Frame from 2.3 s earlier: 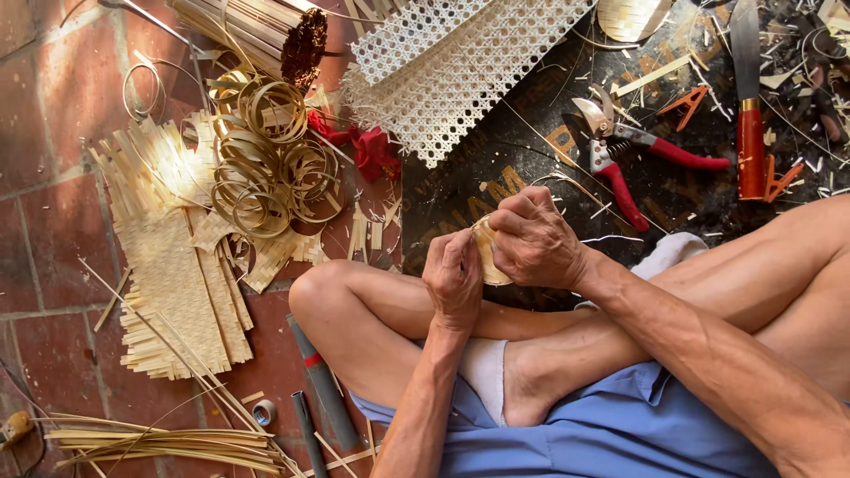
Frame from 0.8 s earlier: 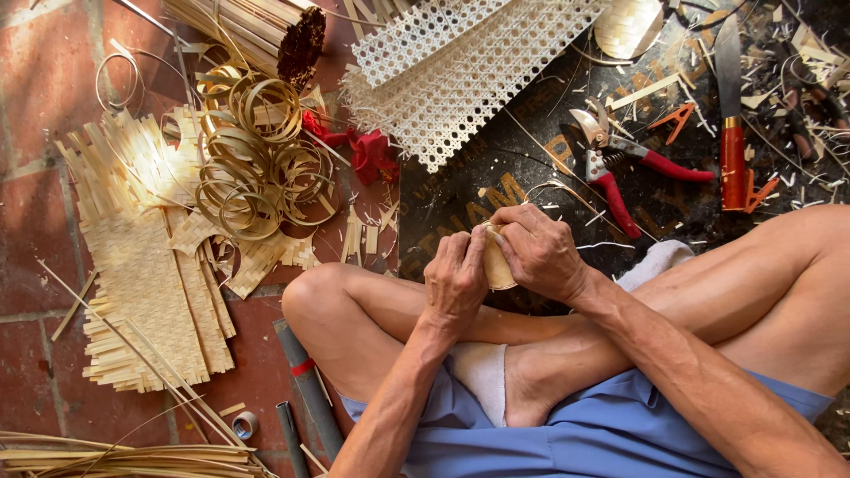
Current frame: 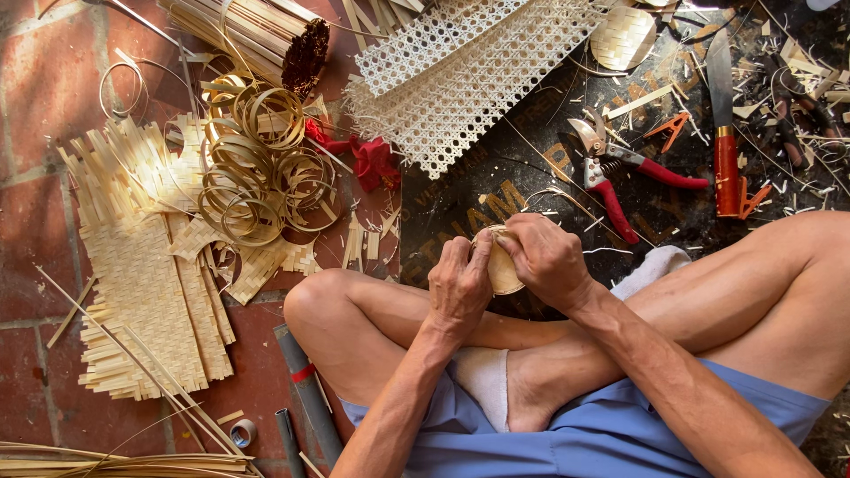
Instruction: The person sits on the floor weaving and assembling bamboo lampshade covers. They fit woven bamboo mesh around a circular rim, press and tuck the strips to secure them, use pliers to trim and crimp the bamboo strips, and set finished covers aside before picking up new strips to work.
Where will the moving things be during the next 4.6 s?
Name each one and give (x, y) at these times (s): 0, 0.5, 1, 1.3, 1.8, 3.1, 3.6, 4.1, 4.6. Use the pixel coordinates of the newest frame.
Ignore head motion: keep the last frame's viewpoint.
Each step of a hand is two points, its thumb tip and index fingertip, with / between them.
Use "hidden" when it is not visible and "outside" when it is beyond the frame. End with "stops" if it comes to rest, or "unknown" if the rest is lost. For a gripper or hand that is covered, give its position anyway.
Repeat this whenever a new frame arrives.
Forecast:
woven mesh cylinder: hidden hidden hidden (510, 271) (515, 272) (525, 206) (512, 222) (518, 237) (521, 240)
woven bamboo disc: (501, 262) (504, 262) (509, 259) (510, 259) (516, 269) (533, 203) (515, 223) (522, 238) (529, 242)
bamboo ring: hidden hidden hidden (516, 273) (515, 272) (572, 34) outside stops
curved bamboo strip: hidden hidden hidden hidden hidden hidden hidden (519, 167) (573, 115)
left hand: (478, 255)/(486, 226) (483, 255)/(492, 226) (482, 250)/(492, 222) (480, 247)/(478, 228) (476, 256)/(473, 240) (484, 252)/(485, 236) (500, 243)/(484, 213) (492, 256)/(476, 233) (348, 218)/(345, 218)
right hand: (500, 236)/(507, 228) (509, 233)/(510, 225) (504, 227)/(512, 226) (518, 224)/(520, 219) (549, 232)/(539, 239) (612, 119)/(599, 114) (542, 202)/(547, 195) (573, 189)/(578, 188) (586, 147)/(593, 139)

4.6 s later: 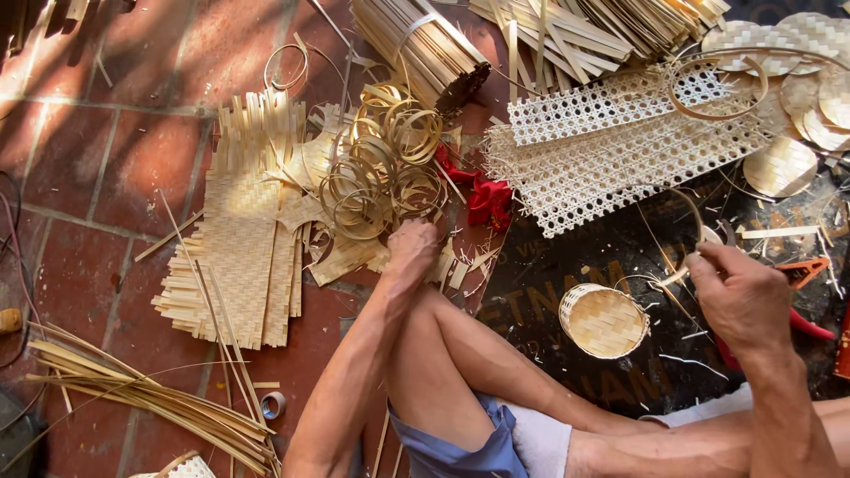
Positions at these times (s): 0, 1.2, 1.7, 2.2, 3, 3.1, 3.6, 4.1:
woven mesh cylinder: (598, 319) (585, 311) (591, 317) (598, 325) (599, 329) (597, 329) (614, 344) (610, 343)
woven bamboo disc: (606, 324) (588, 317) (592, 317) (600, 324) (602, 329) (598, 330) (614, 344) (610, 342)
bamboo ring: hidden (597, 334) (648, 320) (598, 318) (636, 353) (660, 344) (636, 364) (608, 344)
left hand: (432, 239)/(428, 238) (557, 326)/(554, 309) (546, 307)/(547, 295) (578, 319)/(566, 303) (593, 322)/(575, 283) (591, 323)/(579, 289) (586, 339)/(580, 316) (583, 330)/(577, 305)
right hand: (698, 254)/(707, 248) (631, 319)/(629, 299) (682, 311)/(683, 294) (644, 316)/(648, 299) (647, 319)/(647, 312) (668, 315)/(656, 315) (658, 337)/(650, 327) (629, 329)/(650, 306)

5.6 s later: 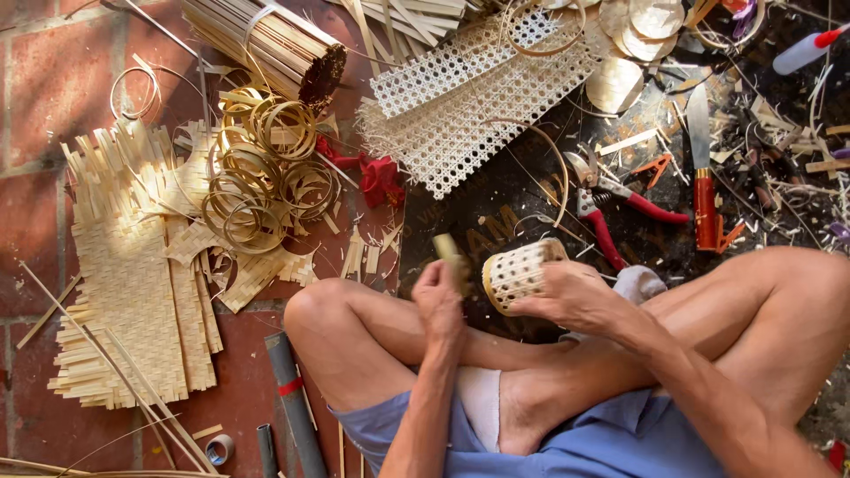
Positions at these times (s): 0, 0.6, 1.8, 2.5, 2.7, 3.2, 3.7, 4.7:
woven mesh cylinder: (525, 275) (532, 298) (499, 285) (529, 287) (536, 277) (549, 294) (555, 269) (506, 264)
bamboo ring: (452, 263) (473, 265) (473, 265) (473, 265) (473, 265) (473, 265) (473, 269) (437, 279)
curved bamboo strip: hidden hidden (607, 240) (632, 164) (642, 136) (632, 135) stops
left hand: (456, 256)/(462, 256) (490, 275)/(494, 276) (447, 268)/(464, 274) (487, 277)/(492, 274) (553, 311)/(549, 302) (516, 297)/(512, 282) (450, 260)/(436, 242) (423, 259)/(429, 258)
right hand: (522, 308)/(523, 293) (546, 306)/(525, 285) (653, 147)/(637, 140) (645, 197)/(650, 184) (587, 245)/(575, 245) (570, 280)/(565, 271) (593, 265)/(590, 250) (537, 295)/(528, 286)

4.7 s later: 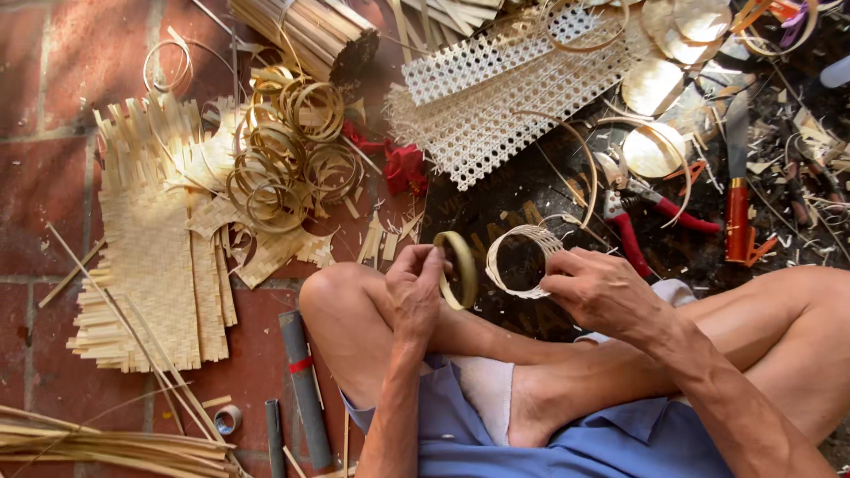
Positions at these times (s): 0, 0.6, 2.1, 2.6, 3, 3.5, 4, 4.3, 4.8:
bamboo ring: (456, 270) (526, 272) (551, 391) (550, 394) (536, 383) (519, 370) (515, 367) (536, 307) (523, 290)
left hand: (441, 250)/(446, 249) (474, 275)/(490, 264) (496, 370)/(503, 394) (517, 366)/(522, 321) (514, 361)/(510, 332) (494, 345)/(501, 311) (494, 335)/(492, 313) (474, 308)/(499, 321) (478, 285)/(491, 281)
right hand: (554, 294)/(545, 284) (564, 279)/(562, 254) (575, 365)/(558, 324) (562, 364)/(550, 326) (552, 358)/(548, 330) (565, 345)/(551, 367) (579, 349)/(559, 373) (607, 304)/(575, 328) (563, 294)/(554, 277)

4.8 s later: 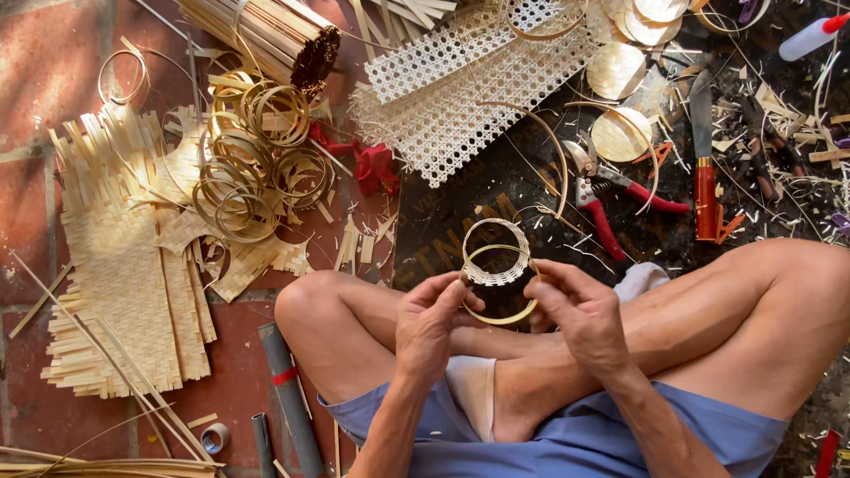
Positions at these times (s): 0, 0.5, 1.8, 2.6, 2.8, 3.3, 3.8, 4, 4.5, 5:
bamboo ring: (501, 284) (495, 265) (495, 246) (490, 248) stops
left hand: (457, 282)/(470, 277) (469, 250)/(457, 226) (472, 223)/(480, 221) (467, 265)/(460, 245) (466, 265)/(459, 247) (460, 255)/(458, 244) (456, 256)/(454, 247) (453, 256)/(453, 248) (433, 270)/(432, 261) (398, 260)/(406, 254)
right hand: (542, 285)/(533, 269) (523, 265)/(534, 245) (510, 221)/(514, 213) (525, 254)/(524, 241) (523, 254)/(524, 244) (515, 243)/(514, 242) (518, 241)/(514, 239) (511, 243)/(506, 236) (508, 263)/(510, 233) (656, 226)/(659, 220)

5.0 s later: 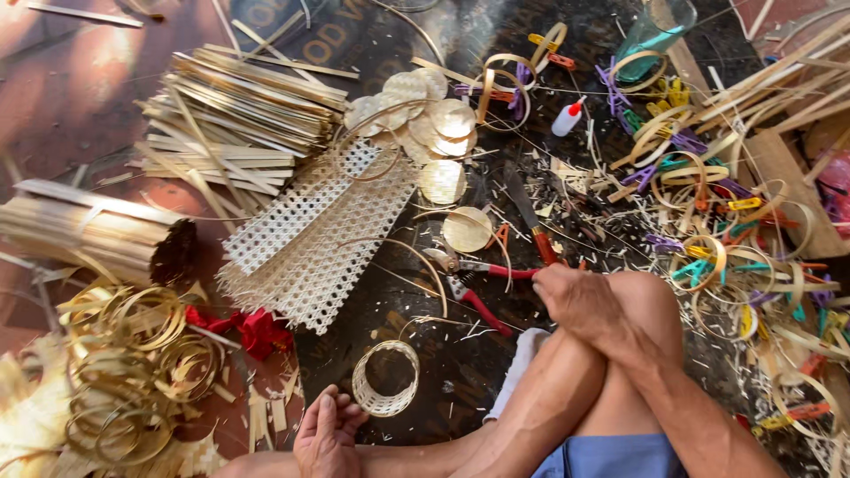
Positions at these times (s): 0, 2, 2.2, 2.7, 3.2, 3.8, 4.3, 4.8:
flat bamboo strip: hidden hidden hidden hidden (338, 382) (406, 477) outside outside
red-handled knife: (537, 231) (537, 231) (537, 231) (537, 231) (537, 231) (539, 219) (553, 207) (555, 385)
left hand: (326, 398)/(333, 387) (270, 387)/(282, 395) (277, 375)/(291, 382) (327, 351)/(343, 363) (247, 381)/(263, 353) (392, 449)/(407, 428) outside outside
right hand: (534, 285)/(534, 278) (645, 202)/(640, 196) (391, 228)/(393, 222) (193, 215)/(210, 226) (439, 413)/(445, 410) (524, 208)/(535, 191) (541, 198)/(550, 194) (589, 349)/(545, 329)

